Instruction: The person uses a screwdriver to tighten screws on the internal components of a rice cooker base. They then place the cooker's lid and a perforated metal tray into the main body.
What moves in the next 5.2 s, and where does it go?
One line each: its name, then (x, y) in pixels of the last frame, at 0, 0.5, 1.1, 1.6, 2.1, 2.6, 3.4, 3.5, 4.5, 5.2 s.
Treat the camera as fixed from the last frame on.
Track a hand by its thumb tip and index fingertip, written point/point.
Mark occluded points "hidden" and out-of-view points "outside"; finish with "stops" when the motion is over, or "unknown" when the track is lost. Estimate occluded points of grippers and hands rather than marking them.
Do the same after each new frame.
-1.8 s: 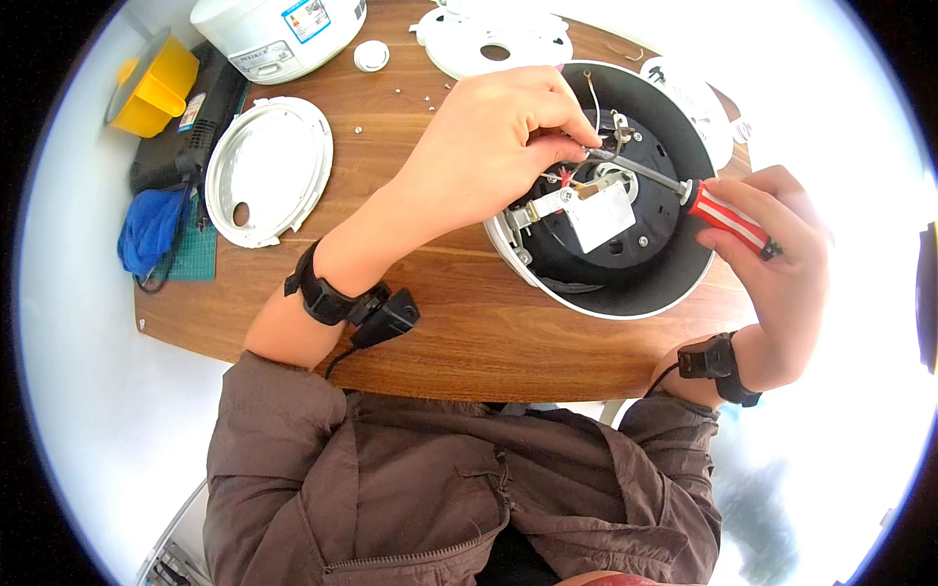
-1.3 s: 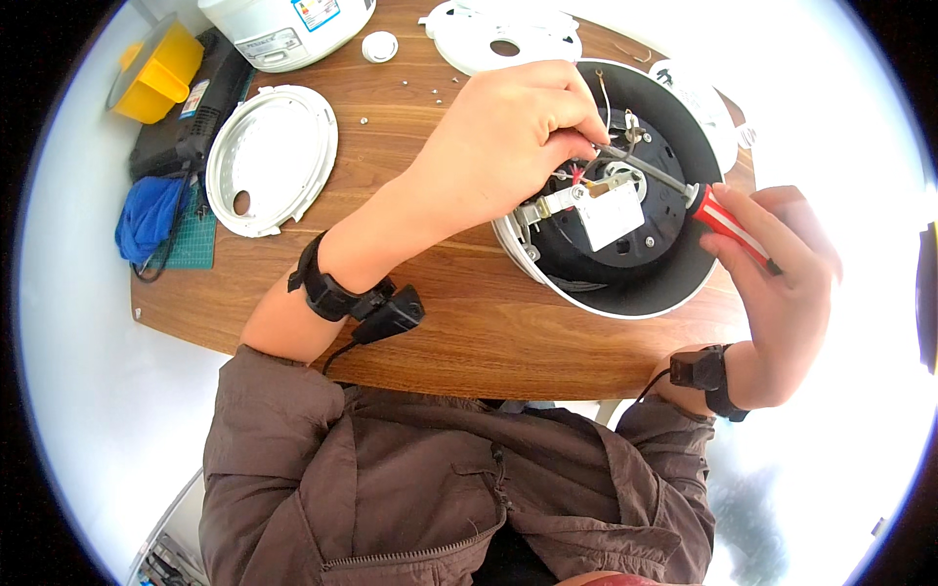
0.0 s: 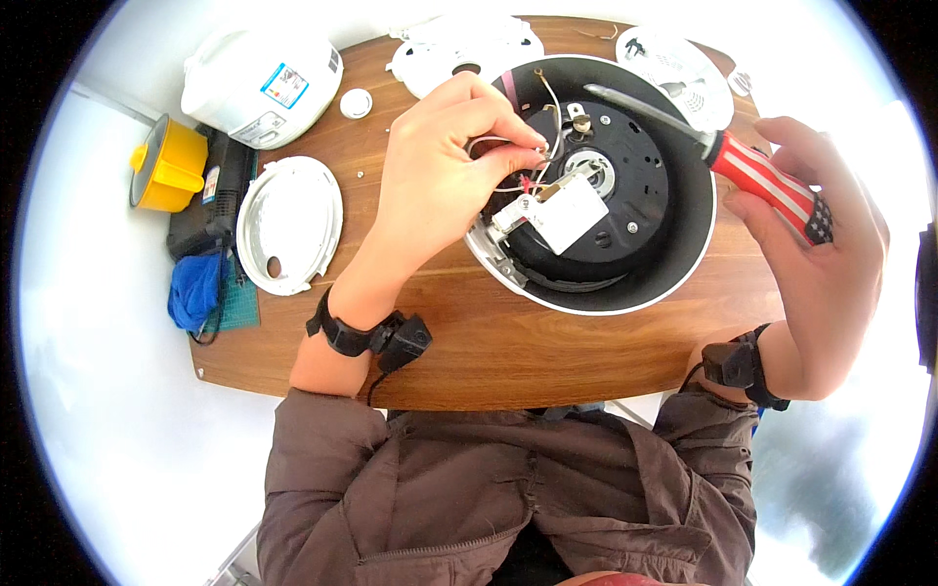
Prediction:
screwdriver with stars-and-stripes handle: (736, 160) (708, 175) (697, 184) (692, 181) (685, 179) (654, 188) (656, 195) (668, 194) (680, 185) (723, 181)
white wire with ring terminal: (487, 139) (483, 143) (489, 166) (494, 186) (498, 185) (506, 187) (507, 186) (507, 187) (539, 182) (497, 137)
small silver screw: (541, 152) (543, 153) (546, 155) (542, 145) (545, 147) (555, 149) (551, 146) (549, 145) (555, 148) (560, 146)
right hand: (746, 195)/(765, 123) (722, 220)/(748, 162) (716, 226)/(735, 169) (709, 230)/(720, 154) (704, 221)/(717, 159) (676, 227)/(682, 174) (681, 234)/(687, 177) (694, 235)/(703, 176) (708, 227)/(722, 177) (761, 217)/(772, 169)

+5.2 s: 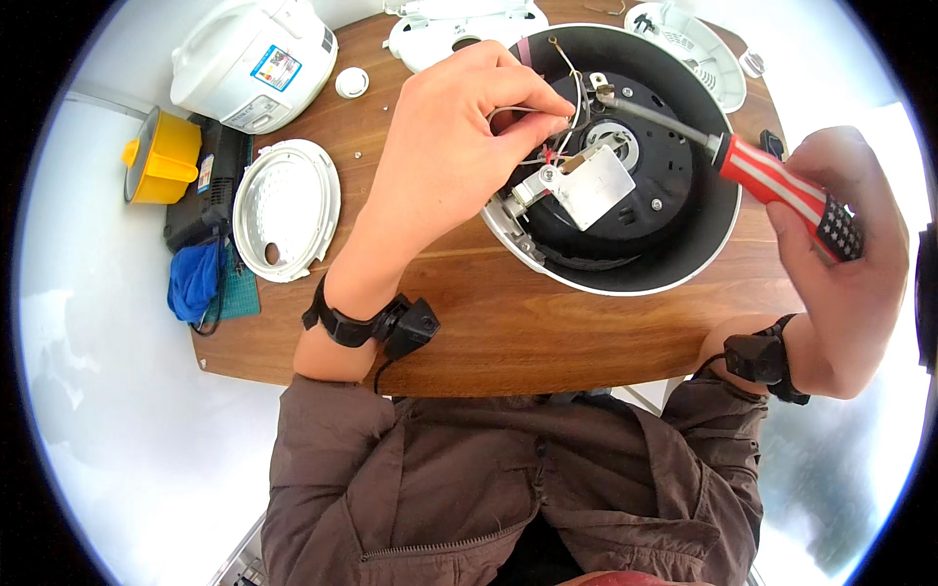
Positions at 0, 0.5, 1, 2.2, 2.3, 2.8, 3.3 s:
screwdriver with stars-and-stripes handle: (746, 166) (781, 119) (740, 99) outside outside outside (647, 4)
white wire with ring terminal: (504, 110) (511, 111) (516, 113) (541, 161) (527, 161) (554, 156) (557, 154)
left hand: (543, 122)/(556, 109) (553, 125)/(561, 114) (552, 130)/(557, 115) (568, 123)/(568, 101) (551, 120)/(551, 98) (571, 124)/(574, 95) (571, 123)/(578, 96)
right hand: (784, 206)/(799, 157) (860, 147)/(884, 118) unknown

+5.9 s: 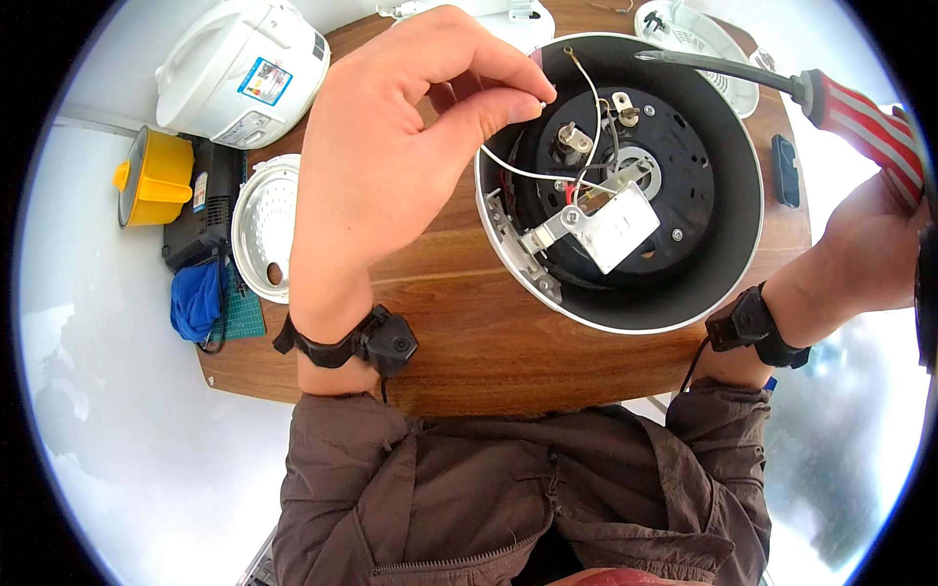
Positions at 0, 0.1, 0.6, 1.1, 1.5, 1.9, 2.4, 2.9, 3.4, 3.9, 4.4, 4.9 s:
screwdriver with stars-and-stripes handle: hidden hidden hidden hidden (765, 172) (778, 199) (767, 193) (736, 195) (696, 200) (660, 158) (651, 145) (647, 137)
white wire with ring terminal: (504, 166) (504, 169) (502, 175) (507, 185) (517, 161) (520, 178) (545, 192) (546, 194) (551, 170) (536, 176) (531, 182) (526, 184)
small silver screw: (544, 104) (541, 115) (532, 129) (555, 115) (553, 69) (561, 96) (528, 197) (533, 195) (518, 203) (509, 195) (506, 202) (500, 211)
left hand: (517, 109)/(527, 95) (512, 115)/(524, 104) (501, 133)/(514, 122) (533, 125)/(542, 104) (526, 91)/(531, 54) (529, 120)/(542, 83) (503, 186)/(518, 178) (500, 195)/(513, 180) (490, 197)/(507, 184) (501, 182)/(496, 177) (504, 183)/(510, 187) (498, 194)/(509, 189)

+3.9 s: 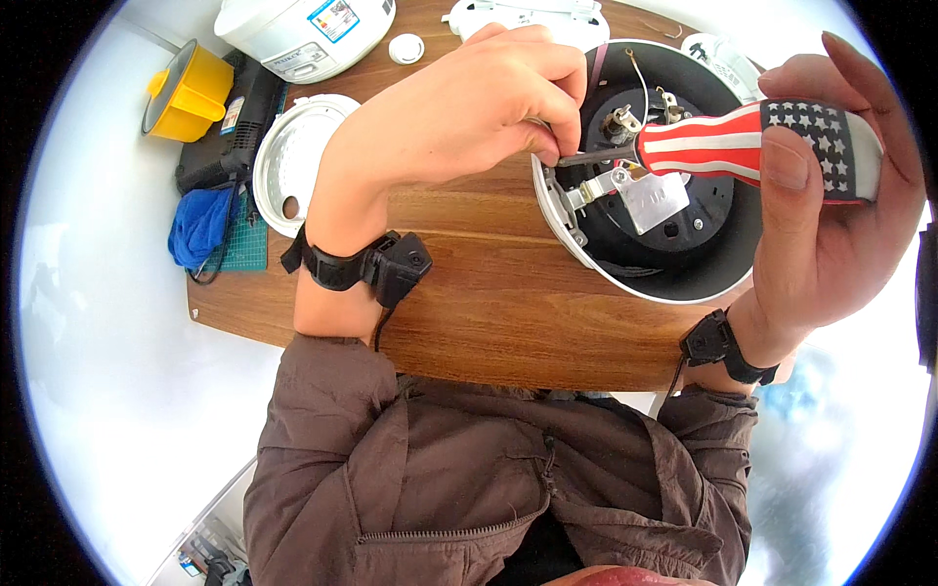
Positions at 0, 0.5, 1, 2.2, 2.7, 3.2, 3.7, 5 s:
left hand: (552, 150)/(549, 144) (558, 149)/(562, 153) (554, 155)/(563, 155) (552, 148)/(565, 147) (558, 151)/(570, 148) (553, 148)/(564, 147) (543, 176)/(582, 157) (546, 173)/(565, 151)
right hand: (813, 122)/(827, 68) (789, 101)/(802, 38) (784, 92)/(804, 36) unknown

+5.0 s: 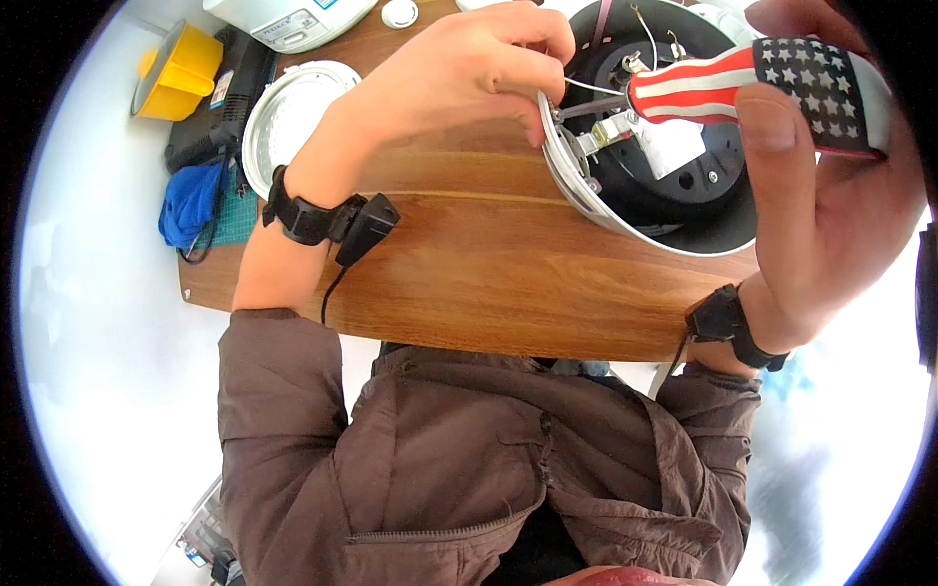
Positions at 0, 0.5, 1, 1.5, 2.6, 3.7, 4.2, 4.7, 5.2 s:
left hand: (538, 119)/(557, 95) (542, 137)/(540, 102) (542, 138)/(536, 108) (539, 138)/(543, 102) (536, 145)/(561, 109) (528, 147)/(549, 107) stops

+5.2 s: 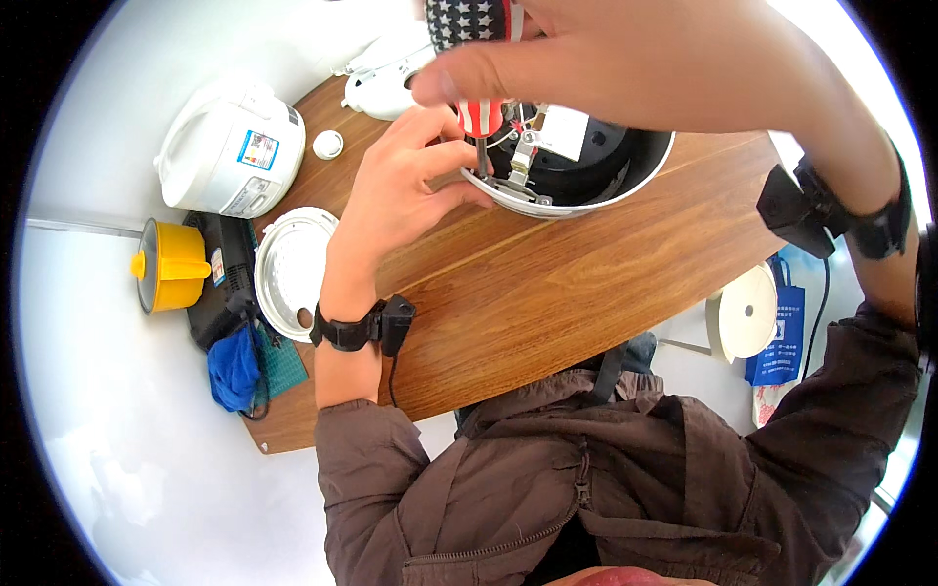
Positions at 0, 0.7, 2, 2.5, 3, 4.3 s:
screwdriver with stars-and-stripes handle: hidden (488, 97) (505, 48) outside outside outside
left hand: (481, 200)/(479, 165) (480, 201)/(478, 167) (464, 209)/(470, 174) (434, 185)/(416, 137) (336, 194)/(337, 183) (356, 208)/(360, 201)

